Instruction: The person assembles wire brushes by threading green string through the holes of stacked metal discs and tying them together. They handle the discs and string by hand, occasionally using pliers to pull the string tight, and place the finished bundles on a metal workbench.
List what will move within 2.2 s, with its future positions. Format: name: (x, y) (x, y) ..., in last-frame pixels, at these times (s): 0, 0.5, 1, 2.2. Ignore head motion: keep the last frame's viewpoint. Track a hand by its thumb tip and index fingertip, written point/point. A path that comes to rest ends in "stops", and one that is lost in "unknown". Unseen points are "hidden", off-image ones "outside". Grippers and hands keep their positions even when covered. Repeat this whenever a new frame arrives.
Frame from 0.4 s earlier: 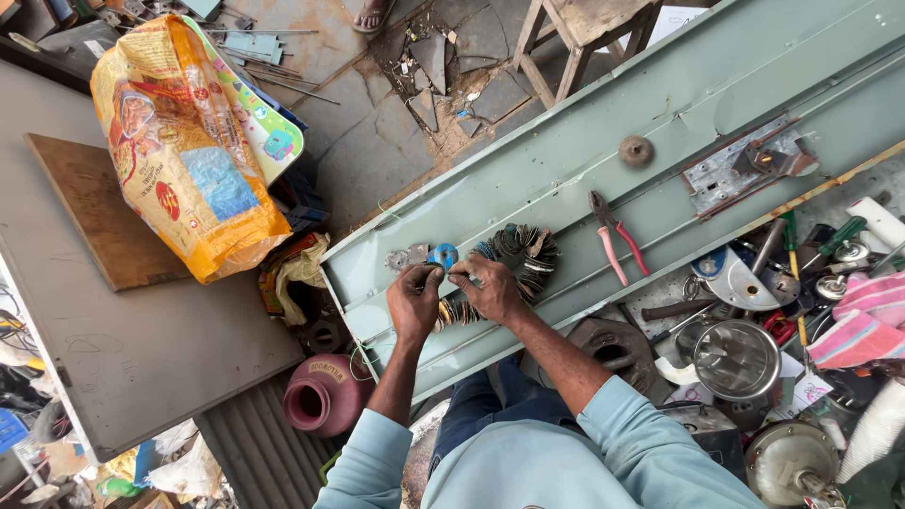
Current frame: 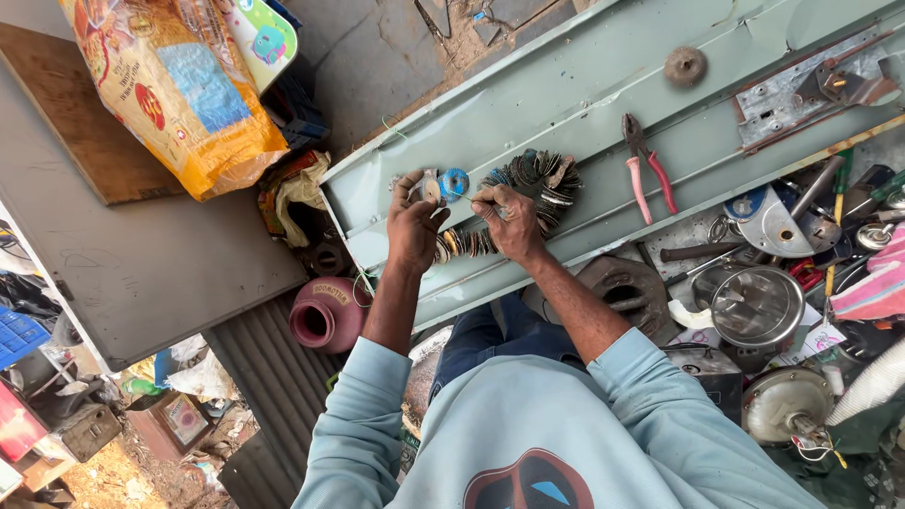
grey metal disc: (428, 189) (438, 188) (457, 192) hidden
left hand: (430, 202)/(422, 175) (438, 194)/(431, 175) (448, 197)/(455, 186) (443, 190)/(433, 176)

